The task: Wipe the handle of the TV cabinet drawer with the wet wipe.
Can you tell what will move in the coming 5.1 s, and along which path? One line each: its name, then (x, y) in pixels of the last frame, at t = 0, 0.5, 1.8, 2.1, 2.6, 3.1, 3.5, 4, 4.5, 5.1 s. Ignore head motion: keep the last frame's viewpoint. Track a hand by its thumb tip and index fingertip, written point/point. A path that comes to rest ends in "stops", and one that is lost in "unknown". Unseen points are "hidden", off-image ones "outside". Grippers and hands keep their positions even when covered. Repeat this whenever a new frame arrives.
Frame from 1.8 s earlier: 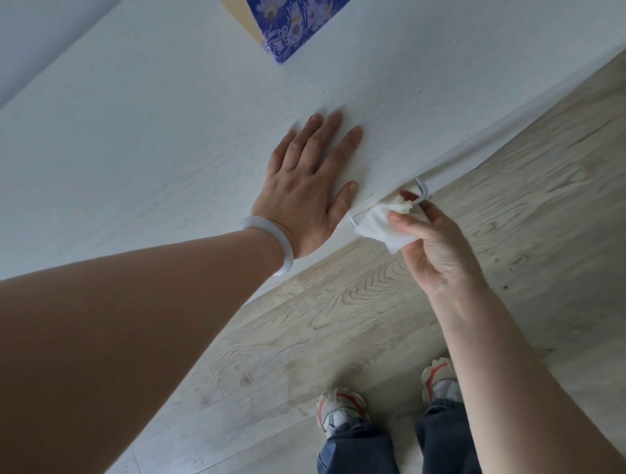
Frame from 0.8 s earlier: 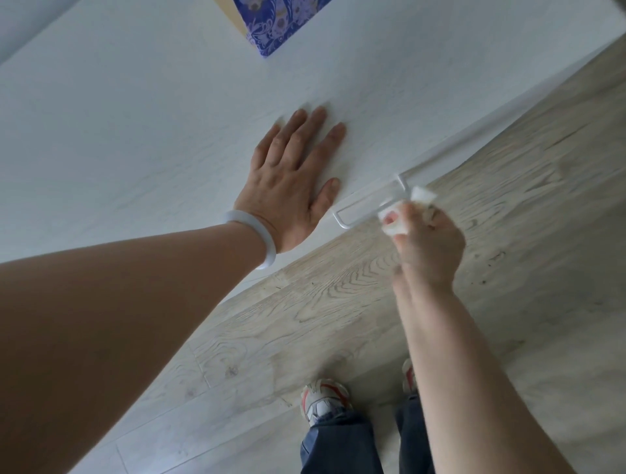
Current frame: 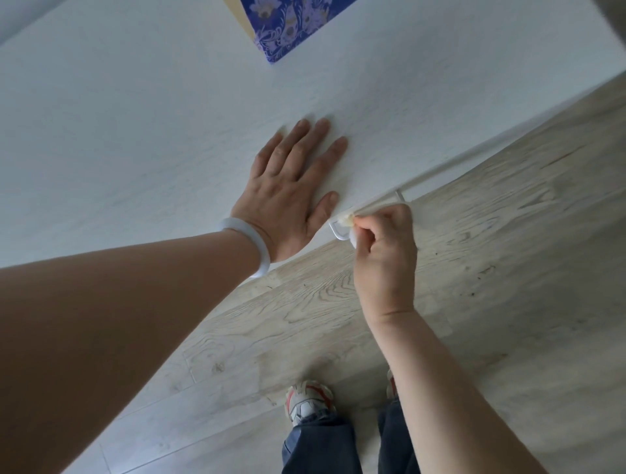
white wet wipe: (349, 225) (386, 213) (154, 389) (23, 452) (60, 410) (68, 390) (116, 370) (134, 347) (142, 341) (137, 348)
left hand: (335, 188)/(335, 136) (334, 188)/(336, 137) (112, 412)/(110, 377) outside/(24, 440) (21, 432)/(39, 411) (64, 399)/(55, 384) (77, 356)/(83, 340) (92, 338)/(100, 318) (97, 338)/(89, 309) (101, 337)/(91, 308)
right hand: (366, 226)/(359, 223) (393, 213)/(388, 205) (153, 385)/(151, 364) (37, 447)/(21, 435) (66, 430)/(64, 390) (61, 399)/(86, 368) (110, 364)/(123, 352) (127, 342)/(134, 340) (144, 337)/(146, 339) (135, 341)/(135, 345)

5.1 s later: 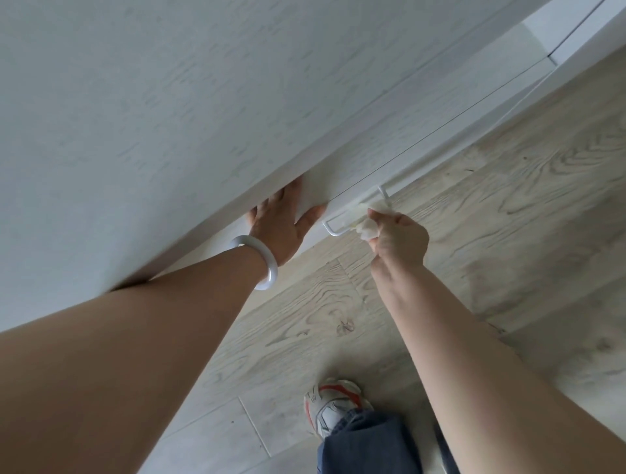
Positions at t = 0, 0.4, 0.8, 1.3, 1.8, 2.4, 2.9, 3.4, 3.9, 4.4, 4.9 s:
white wet wipe: (372, 220) (375, 218) (387, 222) (346, 223) (363, 215) (334, 229) (331, 236) (334, 230) (342, 227) (331, 234) (329, 236)
left hand: (321, 201)/(299, 157) (319, 202)/(296, 157) (318, 200)/(295, 157) (317, 201)/(296, 157) (313, 203)/(293, 162) (336, 235)/(327, 231) (345, 251)/(344, 230) (332, 226)/(333, 239) (346, 226)/(345, 240) (335, 231)/(334, 245) (324, 232)/(322, 240)
right hand: (363, 212)/(371, 211) (371, 210)/(378, 211) (387, 215)/(394, 213) (358, 225)/(356, 231) (379, 215)/(370, 210) (395, 207)/(343, 172) (376, 222)/(360, 163) (403, 200)/(380, 137) (410, 197)/(379, 136) (397, 206)/(380, 135) (398, 209)/(379, 136)

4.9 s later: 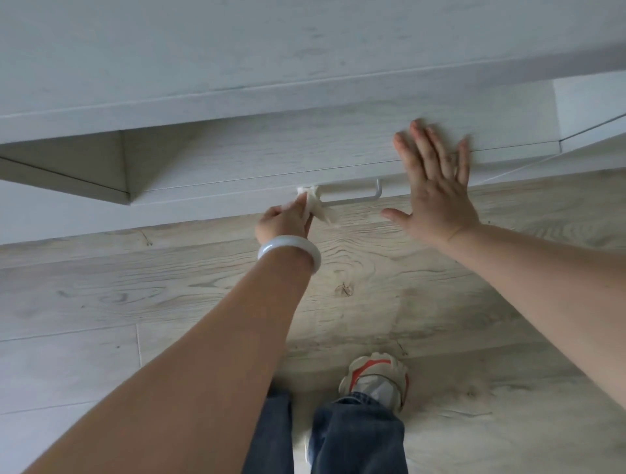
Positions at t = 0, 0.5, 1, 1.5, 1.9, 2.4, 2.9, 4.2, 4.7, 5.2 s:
white wet wipe: (312, 202) (317, 200) (360, 194) (376, 190) (350, 196) (291, 215) (318, 202) (319, 207) (342, 201) (331, 191)
left hand: (309, 196)/(304, 203) (324, 197)/(306, 208) (375, 195)/(356, 205) (390, 188)/(379, 193) (367, 197)/(350, 204) (296, 217)/(291, 213) (320, 202)/(317, 200) (333, 225)/(328, 199) (356, 221)/(353, 199) (328, 187)/(329, 181)
right hand: (383, 208)/(403, 133) (387, 205)/(404, 132) (396, 204)/(403, 132) (399, 201)/(403, 134) (404, 204)/(404, 132) (400, 205)/(404, 133) (398, 203)/(404, 132) (404, 201)/(405, 132) stops

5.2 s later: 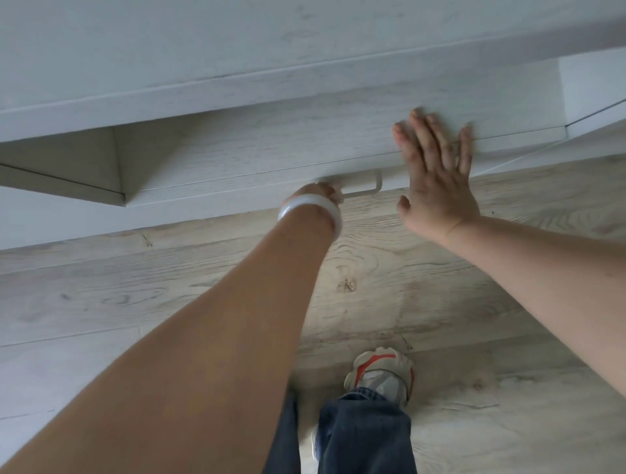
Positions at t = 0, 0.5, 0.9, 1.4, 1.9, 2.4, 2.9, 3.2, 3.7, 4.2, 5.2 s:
white wet wipe: (331, 186) (322, 194) (364, 186) (381, 185) (330, 195) (299, 232) (110, 264) outside outside outside outside
left hand: (327, 182)/(328, 175) (328, 187)/(325, 189) (359, 182)/(363, 191) (383, 179)/(383, 182) (329, 195)/(324, 198) (295, 234)/(283, 225) (152, 266)/(156, 254) outside outside outside outside
right hand: (406, 193)/(405, 121) (407, 193)/(405, 120) (412, 194)/(404, 122) (402, 185)/(405, 122) (401, 196)/(403, 123) (361, 191)/(391, 131) (84, 248)/(114, 222) outside outside outside outside

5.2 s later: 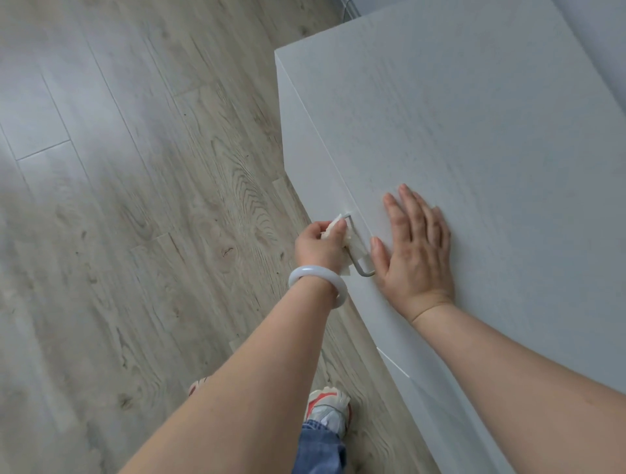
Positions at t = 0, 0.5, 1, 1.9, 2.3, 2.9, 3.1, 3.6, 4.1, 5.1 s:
white wet wipe: (337, 233) (333, 227) (343, 226) (348, 233) (350, 240) (348, 237) (358, 265) (362, 271) (353, 265) (360, 276)
left hand: (341, 221)/(341, 229) (340, 219)/(335, 222) (353, 219)/(340, 217) (346, 222)/(343, 224) (353, 242)/(336, 237) (351, 229)/(350, 243) (366, 259)/(366, 269) (374, 283)/(375, 290) (355, 275)/(353, 271) (354, 260)/(346, 266)

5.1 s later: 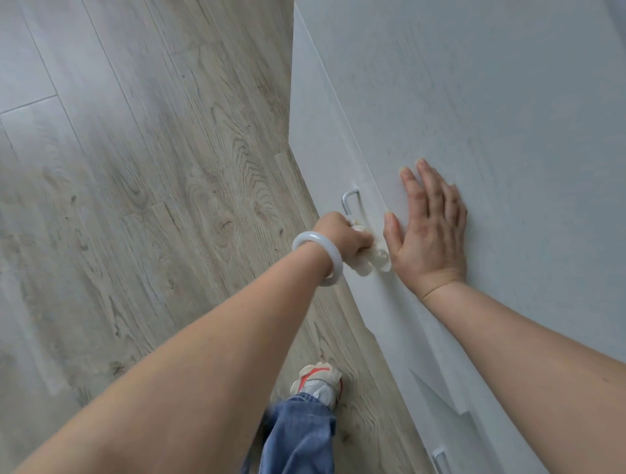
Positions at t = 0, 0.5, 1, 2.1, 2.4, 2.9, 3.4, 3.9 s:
white wet wipe: (369, 252) (353, 205) (371, 248) (353, 211) (362, 221) (372, 258) (382, 262) (359, 232)
left hand: (363, 235)/(356, 240) (366, 193)/(354, 205) (380, 241)/(377, 247) (355, 192)/(364, 195) (354, 204)/(370, 205) (383, 257)/(369, 245) (388, 260)/(387, 250) (371, 224)/(365, 218)

